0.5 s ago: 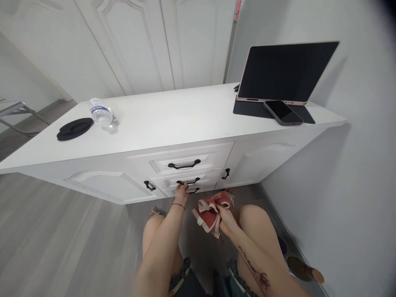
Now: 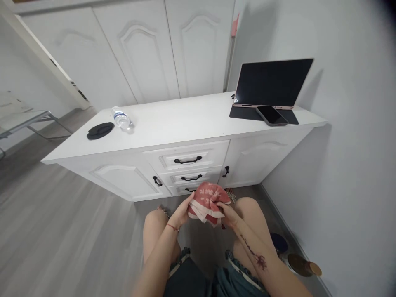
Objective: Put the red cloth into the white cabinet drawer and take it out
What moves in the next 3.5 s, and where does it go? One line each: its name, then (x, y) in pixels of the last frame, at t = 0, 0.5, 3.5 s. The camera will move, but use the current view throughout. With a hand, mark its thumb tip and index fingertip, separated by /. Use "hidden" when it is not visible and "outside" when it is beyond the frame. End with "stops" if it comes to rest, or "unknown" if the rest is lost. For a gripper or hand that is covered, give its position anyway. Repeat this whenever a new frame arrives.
red patterned cloth: (206, 210) (200, 218) (221, 214)

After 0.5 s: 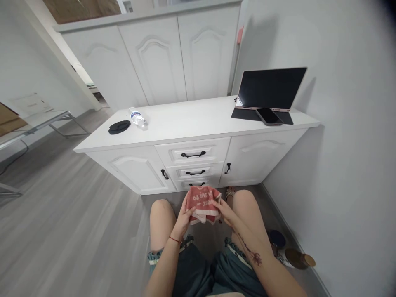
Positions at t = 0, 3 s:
red patterned cloth: (203, 204) (221, 201)
left hand: (197, 206)/(190, 193) (190, 169)/(187, 170)
right hand: (218, 191)/(214, 190) (224, 192)/(224, 197)

